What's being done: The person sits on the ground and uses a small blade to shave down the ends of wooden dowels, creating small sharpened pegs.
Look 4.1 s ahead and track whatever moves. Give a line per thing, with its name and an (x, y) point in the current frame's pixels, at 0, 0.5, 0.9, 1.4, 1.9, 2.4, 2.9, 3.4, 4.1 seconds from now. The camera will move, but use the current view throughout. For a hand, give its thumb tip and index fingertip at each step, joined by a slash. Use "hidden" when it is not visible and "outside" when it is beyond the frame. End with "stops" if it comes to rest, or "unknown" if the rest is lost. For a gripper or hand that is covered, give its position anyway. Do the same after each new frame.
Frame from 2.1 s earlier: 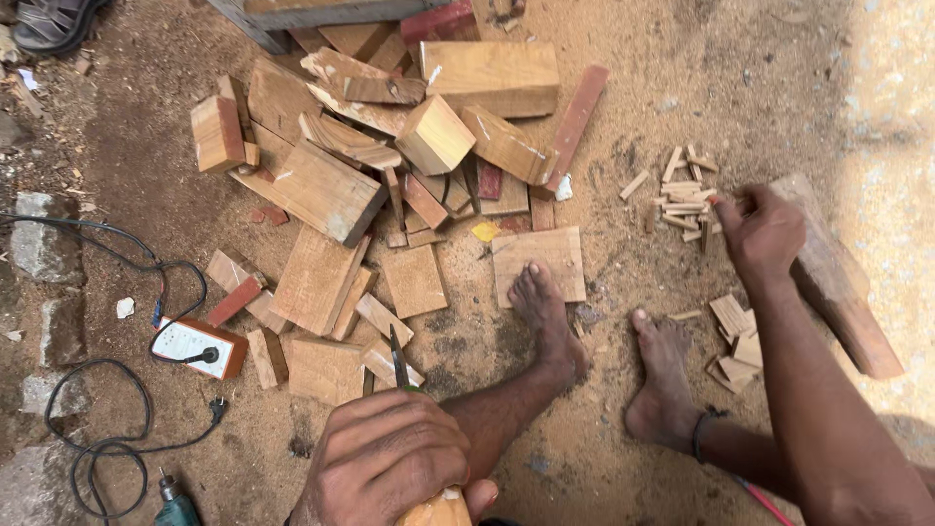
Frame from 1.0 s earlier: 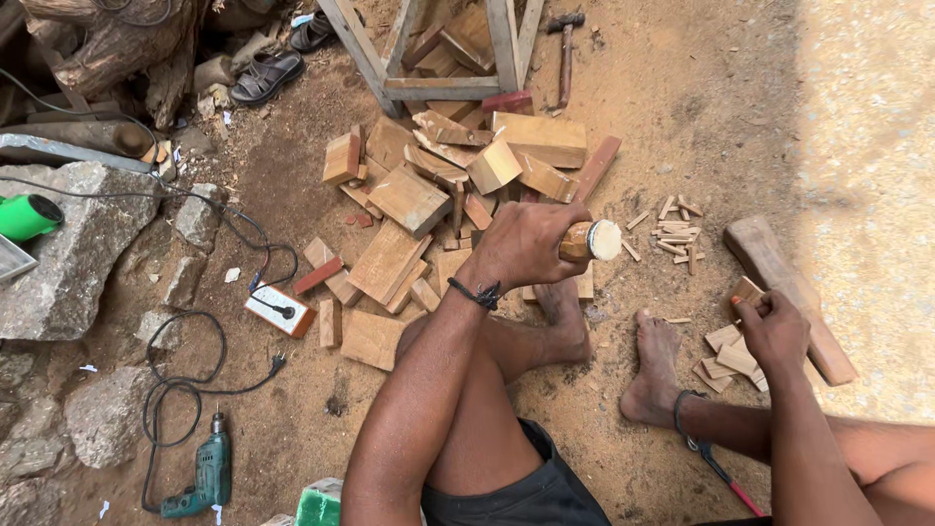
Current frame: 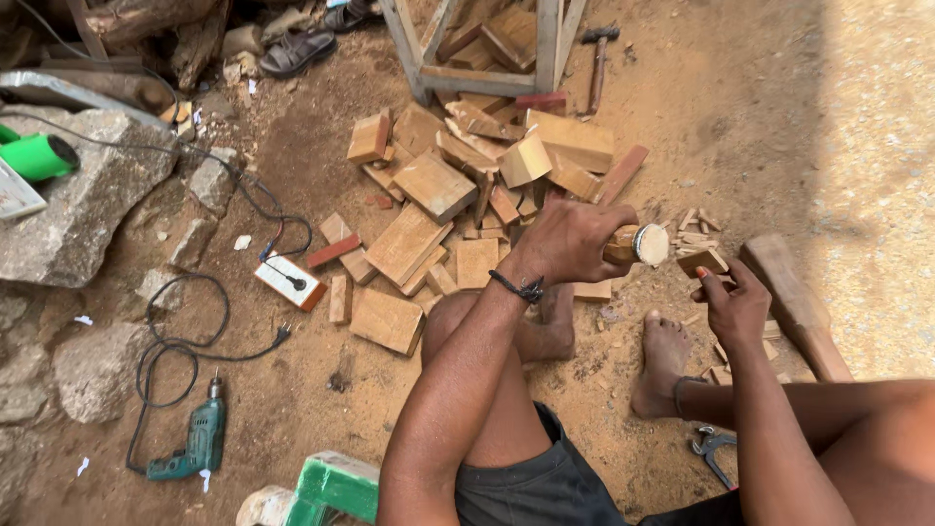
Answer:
wooden-handled chisel: (625, 244) (540, 307) (525, 361) (495, 332) (494, 322) (540, 229) (599, 247) (650, 276) (620, 269)
small flat wood block: (703, 262) (616, 292) (571, 302) (576, 302) (568, 301) (651, 318) (749, 339) (756, 335) hidden
left hand: (628, 269)/(630, 233) (561, 314)/(551, 283) (527, 365)/(530, 333) (501, 334)/(500, 307) (496, 328)/(500, 300) (565, 234)/(554, 220) (624, 255)/(609, 229) (653, 287)/(640, 250) (642, 284)/(632, 249)
right hand: (698, 272)/(708, 259) (614, 297)/(614, 286) (576, 306)/(573, 300) (576, 309)/(575, 300) (568, 308)/(566, 298) (673, 285)/(675, 287) (756, 332)/(756, 334) (766, 331)/(762, 334) (704, 219)/(696, 226)

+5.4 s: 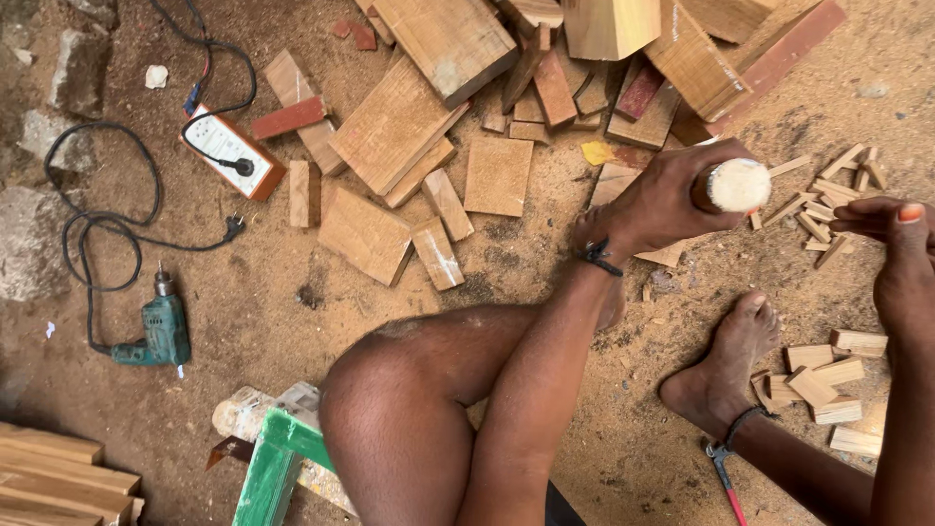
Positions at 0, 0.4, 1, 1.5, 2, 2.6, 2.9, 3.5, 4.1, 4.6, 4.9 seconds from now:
wooden-handled chisel: (722, 188) (743, 220) (716, 203) (725, 202) (734, 201) (651, 176) (557, 166) (547, 183) (565, 191) (574, 191) (603, 191)
left hand: (737, 226)/(745, 167) (744, 253)/(770, 195) (736, 234)/(751, 177) (732, 225)/(727, 192) (727, 233)/(737, 183) (683, 190)/(668, 165) (617, 166)/(600, 155) (597, 171)/(579, 159) (608, 181)/(590, 169) (616, 183)/(598, 168) (640, 196)/(618, 168)
right hand: (907, 203)/(852, 216) (905, 222)/(872, 222) (821, 103)/(787, 99) (601, 139)/(648, 145) (652, 168)/(698, 189) (764, 223)/(768, 209) (749, 265)/(742, 241) (646, 246)/(654, 218) (633, 232)/(631, 222) (634, 231)/(633, 218) (639, 230)/(638, 216)

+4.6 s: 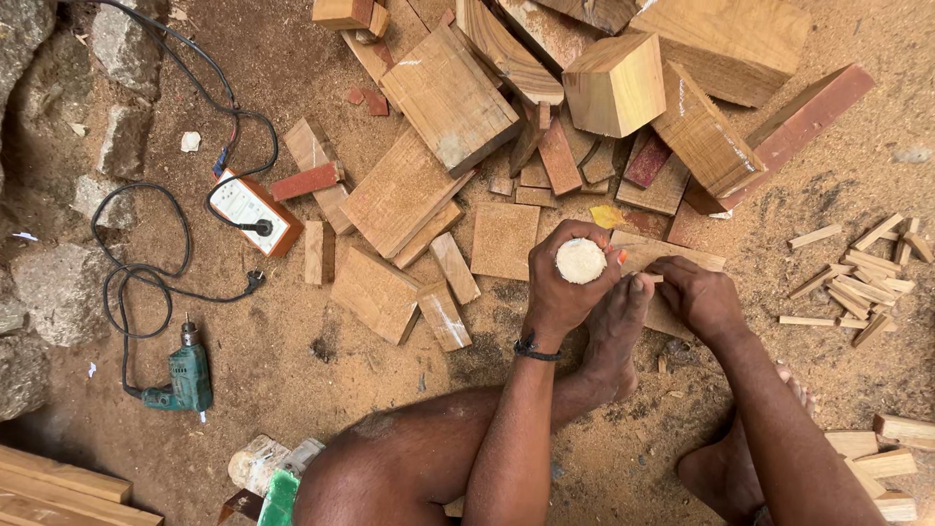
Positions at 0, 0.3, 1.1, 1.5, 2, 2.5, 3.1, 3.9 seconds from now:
wooden-handled chisel: (580, 262) (611, 263) (693, 265) (741, 268) (690, 258) (642, 248) (575, 265) (591, 272)
thin wooden peg: (654, 278) (658, 277) (806, 315) (811, 240) (824, 233) (834, 227) hidden hidden
left hand: (624, 254)/(605, 240) (649, 269)/(626, 241) (745, 292)/(731, 232) (765, 290)/(755, 235) (733, 284)/(708, 252) (677, 260)/(665, 240) (621, 250)/(604, 240) (632, 264)/(613, 250)
right hand: (654, 285)/(653, 271) (659, 285)/(658, 269) (829, 318)/(823, 316) (829, 244)/(824, 237) (616, 248)/(685, 264) (810, 222)/(818, 215) (830, 291)/(872, 292) (691, 269)/(684, 263)

